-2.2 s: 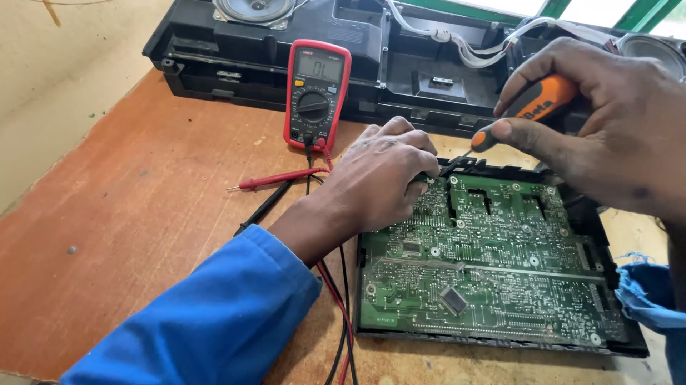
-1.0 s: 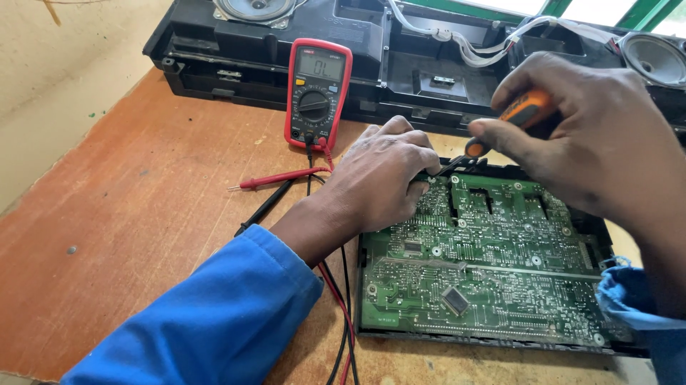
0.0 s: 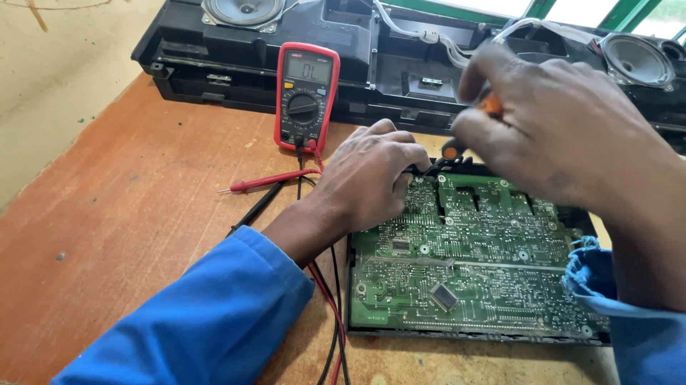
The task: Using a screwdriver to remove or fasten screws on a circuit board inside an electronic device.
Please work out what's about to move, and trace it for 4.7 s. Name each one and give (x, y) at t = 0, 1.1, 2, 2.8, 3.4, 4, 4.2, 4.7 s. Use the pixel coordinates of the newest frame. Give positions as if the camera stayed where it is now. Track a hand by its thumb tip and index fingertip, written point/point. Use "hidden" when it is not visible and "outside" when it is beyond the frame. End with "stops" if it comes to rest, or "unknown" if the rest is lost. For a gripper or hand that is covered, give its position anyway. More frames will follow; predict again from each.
orange and black screwdriver: (472, 128) (472, 129) (463, 132) (460, 129) (462, 133) (463, 134) (468, 130) (590, 96)
left hand: (403, 180)/(424, 172) (393, 174)/(429, 171) (390, 176)/(429, 170) (391, 176)/(429, 166) (392, 176)/(430, 169) (393, 177)/(430, 168) (399, 178)/(430, 170) (415, 171)/(436, 162)
right hand: (461, 114)/(468, 102) (468, 111)/(484, 94) (451, 98)/(476, 104) (448, 98)/(476, 99) (439, 105)/(483, 110) (443, 100)/(485, 114) (440, 126)/(468, 125) (597, 120)/(597, 101)

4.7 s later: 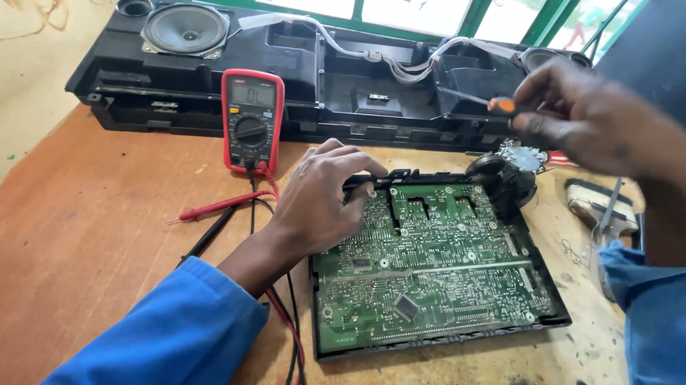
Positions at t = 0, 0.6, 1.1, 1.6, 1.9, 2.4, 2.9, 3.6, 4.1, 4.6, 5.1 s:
orange and black screwdriver: (512, 107) (531, 134) (521, 142) (481, 120) (411, 131) (397, 151) (391, 152) (370, 183) (364, 183) (346, 181) (357, 182)
left hand: (367, 186)/(385, 176) (368, 171)/(386, 171) (371, 174)/(386, 177) (380, 176)/(386, 164) (377, 162)/(374, 159) (366, 169)/(368, 173) (351, 171)/(369, 158) (325, 194)/(353, 169) (323, 200)/(349, 169) stops
right hand: (520, 127)/(519, 111) (511, 159)/(515, 149) (507, 156)/(510, 154) (439, 133)/(440, 146) (375, 154)/(376, 158) (370, 164)/(387, 179) (370, 166)/(379, 176) (355, 200)/(368, 199) (355, 204)/(367, 204) (346, 208)/(361, 211) (352, 212)/(353, 217)

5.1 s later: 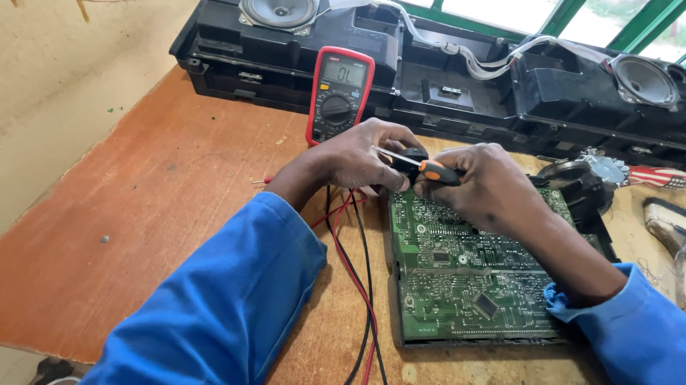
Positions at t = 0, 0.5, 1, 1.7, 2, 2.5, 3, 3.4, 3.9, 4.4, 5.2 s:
orange and black screwdriver: (436, 172) (438, 174) (538, 114) (482, 126) (478, 124) (458, 134) (456, 137) (460, 126) (453, 122) (460, 127) (465, 118)
left hand: (401, 186)/(425, 158) (402, 185)/(424, 162) (414, 189)/(405, 181) (414, 184)/(410, 178) (412, 182)/(405, 176) (408, 185)/(398, 176) (442, 179)/(435, 156) (463, 166)/(455, 147) (467, 166)/(453, 126) (470, 167)/(470, 107) (462, 161)/(464, 131)
right hand: (427, 201)/(428, 206) (430, 206)/(426, 200) (511, 133)/(526, 111) (460, 142)/(480, 125) (452, 141)/(476, 124) (442, 132)/(451, 110) (439, 98)/(489, 122) (431, 101)/(474, 121) (409, 81)/(485, 113) (426, 98)/(489, 112) (412, 99)/(439, 115)

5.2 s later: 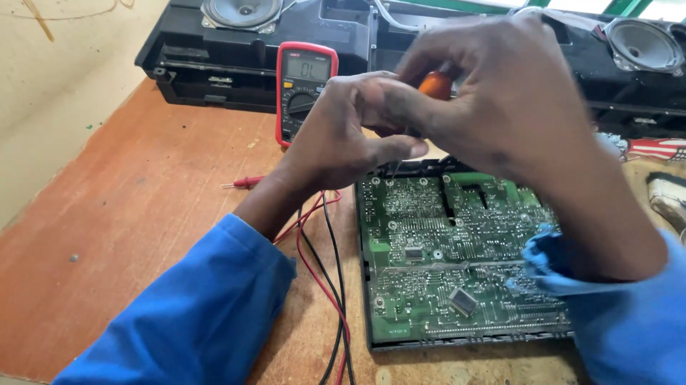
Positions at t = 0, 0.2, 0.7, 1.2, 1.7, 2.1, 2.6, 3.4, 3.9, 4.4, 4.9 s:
orange and black screwdriver: (424, 105) (414, 108) (417, 103) (424, 114) (453, 115) (582, 75) (646, 134) (611, 149) (654, 107) (514, 176) (503, 191)
left hand: (429, 152)/(429, 119) (416, 148)/(429, 97) (425, 152)/(422, 114) (419, 158)/(419, 106) (438, 151)/(425, 104) (436, 136)/(427, 114) (452, 174)/(451, 149) (453, 172)/(447, 167) (457, 178)/(454, 164) (481, 207)/(475, 190) (465, 201)/(463, 199)
right hand: (364, 89)/(398, 104) (390, 107)/(403, 107) (395, 97)/(387, 95) (393, 106)/(442, 117) (427, 104)/(456, 122) (596, 93)/(623, 77) (628, 153)/(612, 153) (610, 168)/(610, 160) (606, 112)/(620, 110) (474, 192)/(483, 200) (464, 207)/(471, 207)

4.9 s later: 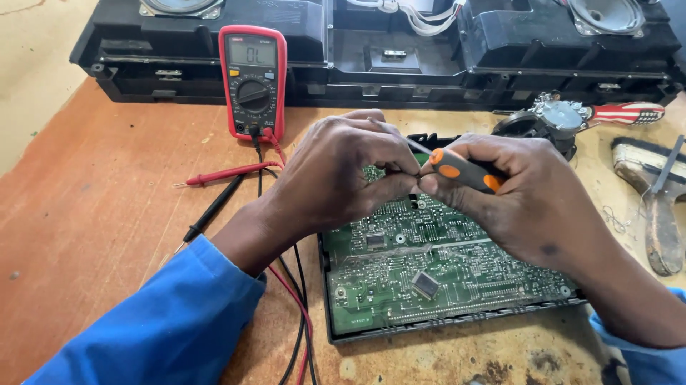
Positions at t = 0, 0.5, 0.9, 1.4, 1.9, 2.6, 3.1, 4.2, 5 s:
orange and black screwdriver: (461, 170) (453, 189) (429, 221) (419, 228) (421, 225) (468, 194) (510, 186) (508, 191) (476, 191)
small metal screw: (419, 179) hidden hidden hidden hidden hidden (401, 239) stops
left hand: (421, 184)/(417, 182) (394, 195)/(400, 187) (398, 171)/(404, 147) (399, 172)/(408, 150) (397, 169)/(407, 150) (391, 170)/(403, 157) (391, 248)/(398, 242) (395, 243)/(397, 243) (385, 235)/(399, 242)
right hand: (422, 190)/(432, 189) (423, 227)/(426, 234) (409, 246)/(426, 253) (421, 247)/(419, 244) (427, 243)/(418, 225) (448, 229)/(453, 187) (490, 217)/(506, 157) (482, 218)/(501, 166) (445, 204)/(452, 160)

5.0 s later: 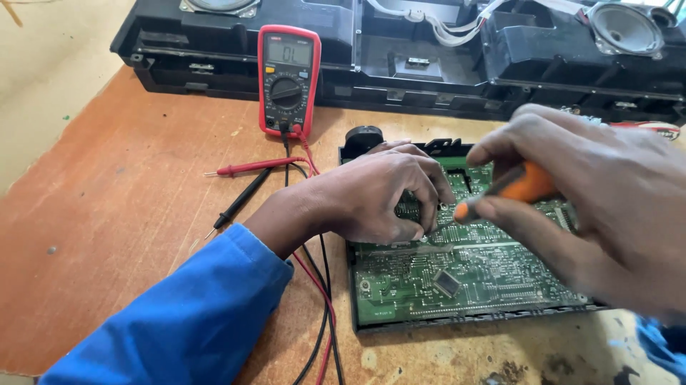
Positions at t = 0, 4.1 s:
left hand: (408, 232)/(421, 240) (485, 234)/(477, 196)

